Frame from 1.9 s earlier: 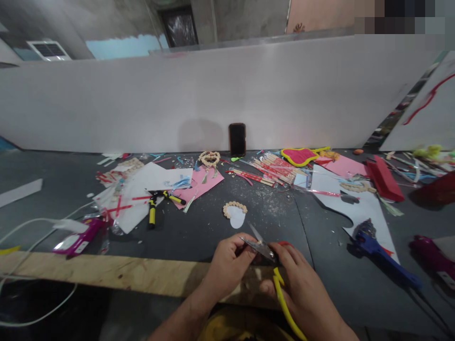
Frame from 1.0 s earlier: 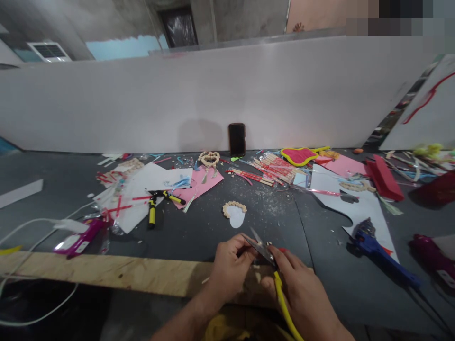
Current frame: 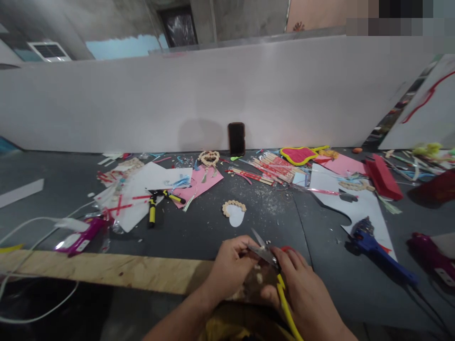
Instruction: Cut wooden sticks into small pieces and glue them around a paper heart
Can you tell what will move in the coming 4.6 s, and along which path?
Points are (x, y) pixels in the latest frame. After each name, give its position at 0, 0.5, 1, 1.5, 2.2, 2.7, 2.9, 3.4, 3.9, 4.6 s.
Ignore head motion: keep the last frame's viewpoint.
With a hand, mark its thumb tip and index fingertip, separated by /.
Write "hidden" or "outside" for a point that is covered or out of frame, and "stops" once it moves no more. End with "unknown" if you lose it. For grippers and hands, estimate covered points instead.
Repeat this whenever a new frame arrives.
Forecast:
scissors with red and yellow handles: (277, 266) (277, 268) (277, 266) (277, 268) (281, 263) (277, 266) (280, 265) (281, 267) (284, 266) (300, 225)
thin wooden stick: hidden hidden hidden hidden (209, 277) (211, 278) (212, 278) (215, 276) (218, 275) (234, 238)
left hand: (261, 256)/(264, 260) (268, 254)/(266, 260) (263, 262)/(262, 261) (265, 252)/(264, 258) (264, 245)/(266, 252) (266, 249)/(265, 254) (263, 244)/(266, 250) (271, 253)/(268, 259) (269, 250)/(270, 261) (250, 233)/(250, 239)
right hand: (266, 281)/(268, 251) (272, 270)/(271, 261) (264, 287)/(269, 252) (270, 270)/(270, 267) (270, 272)/(271, 256) (272, 267)/(274, 269) (273, 264)/(274, 267) (272, 274)/(273, 256) (273, 264)/(274, 267) (305, 235)/(302, 222)

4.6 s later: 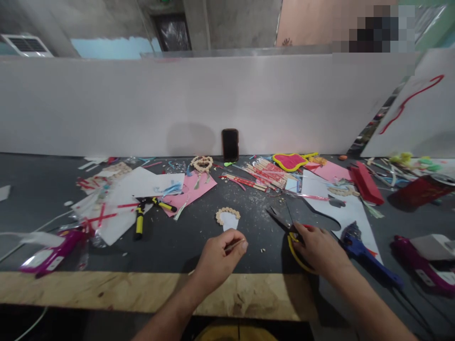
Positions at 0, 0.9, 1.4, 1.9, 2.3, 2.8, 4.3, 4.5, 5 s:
thin wooden stick: (229, 248) (220, 253) (226, 263) (230, 272) (205, 265) (203, 292) (190, 296) (191, 293) (181, 273)
left hand: (245, 242)/(246, 248) (237, 242)/(243, 243) (243, 257)/(249, 254) (253, 263)/(261, 265) (236, 253)/(236, 245) (259, 272)/(252, 260) (251, 285)/(243, 265) (251, 287)/(243, 266) (231, 262)/(228, 243)
right hand: (299, 241)/(296, 228) (277, 224)/(275, 227) (274, 250)/(269, 247) (260, 259)/(256, 265) (293, 266)/(295, 283) (268, 280)/(262, 284) (254, 294)/(256, 293) (255, 293)/(259, 297) (298, 298)/(301, 317)

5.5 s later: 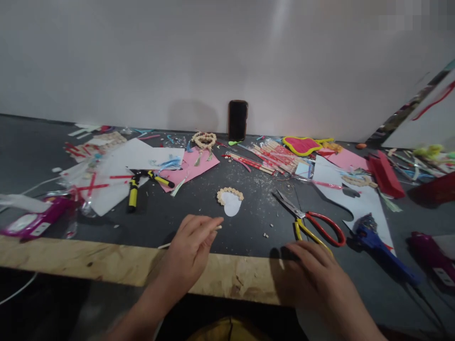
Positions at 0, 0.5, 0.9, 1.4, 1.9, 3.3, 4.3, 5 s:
scissors with red and yellow handles: (301, 216) (302, 216) (302, 216) (275, 250) (269, 254) (270, 262) (275, 267) (274, 268)
thin wooden stick: (191, 238) (198, 238) (209, 239) (241, 225) (239, 239) hidden (242, 258) hidden
left hand: (212, 234)/(223, 220) (223, 236)/(233, 227) (231, 230)/(238, 230) (240, 226)/(243, 229) (252, 237)/(253, 245) (253, 257)/(257, 260) (273, 273)/(260, 267) (260, 260)/(257, 263)
right hand: (295, 260)/(288, 246) (305, 234)/(301, 223) (305, 229)/(311, 215) (262, 282)/(271, 237) (256, 292)/(264, 239) (259, 294)/(265, 245) (263, 290)/(267, 249) (264, 290)/(267, 253)

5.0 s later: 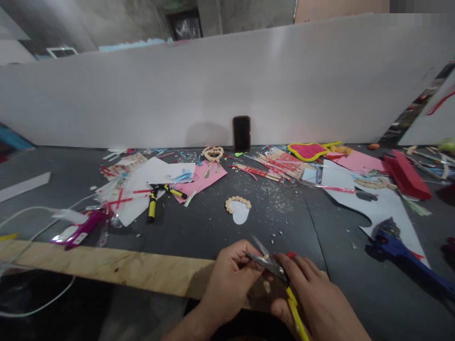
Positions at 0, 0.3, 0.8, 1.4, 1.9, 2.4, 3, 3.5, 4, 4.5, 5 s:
scissors with red and yellow handles: (284, 277) (284, 279) (285, 271) (285, 272) (287, 266) (286, 272) (289, 269) (287, 272) (284, 266) (289, 264) (288, 267)
left hand: (265, 264)/(263, 268) (275, 274)/(261, 268) (267, 256)/(266, 262) (273, 260)/(265, 265) (264, 247)/(268, 250) (273, 258)/(270, 267) (266, 250)/(270, 251) (271, 266)/(270, 269) (263, 248)/(269, 250) (272, 250)/(269, 259) (274, 247)/(270, 257)
right hand: (273, 297)/(274, 259) (272, 301)/(274, 256) (277, 280)/(276, 255) (282, 278)/(277, 259) (279, 272)/(279, 254) (275, 280)/(277, 253) (281, 274)/(282, 262) (270, 294)/(278, 253) (278, 268)/(281, 266) (272, 297)/(280, 248) (275, 292)/(275, 244)

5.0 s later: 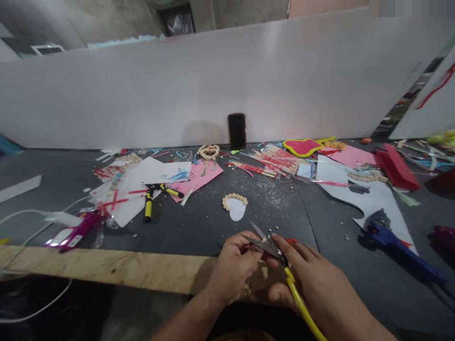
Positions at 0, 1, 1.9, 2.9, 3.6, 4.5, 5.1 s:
scissors with red and yellow handles: (284, 260) (286, 261) (286, 260) (285, 265) (287, 256) (302, 222) (302, 210)
thin wooden stick: hidden hidden hidden hidden hidden (227, 298) (232, 286)
left hand: (269, 240)/(265, 250) (268, 244)/(267, 251) (263, 244)/(268, 246) (275, 253)/(270, 258) (266, 242)/(268, 245) (258, 234)/(254, 238) (253, 237)/(249, 240)
right hand: (271, 283)/(271, 238) (278, 268)/(279, 248) (279, 260)/(283, 259) (277, 274)/(274, 248) (278, 267)/(280, 255) (305, 232)/(303, 215) (302, 216)/(307, 201)

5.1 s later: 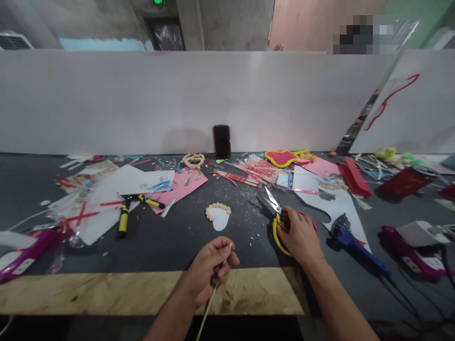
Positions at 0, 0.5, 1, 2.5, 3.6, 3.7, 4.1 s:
scissors with red and yellow handles: (280, 216) (279, 212) (282, 211) (261, 258) (261, 259) (261, 260) (265, 265)
thin wooden stick: (212, 297) (220, 281) (203, 254) (230, 241) (235, 243) (235, 243) hidden
left hand: (234, 246)/(231, 248) (223, 237)/(221, 240) (179, 234)/(170, 234) (240, 241)/(243, 245) (243, 244)/(244, 247) (244, 244)/(242, 247) (252, 257)/(246, 257)
right hand: (280, 222)/(284, 208) (276, 220)/(281, 204) (277, 220)/(284, 204) (250, 289)/(252, 245) (256, 267)/(251, 250) (256, 269)/(251, 251) (251, 295)/(253, 252)

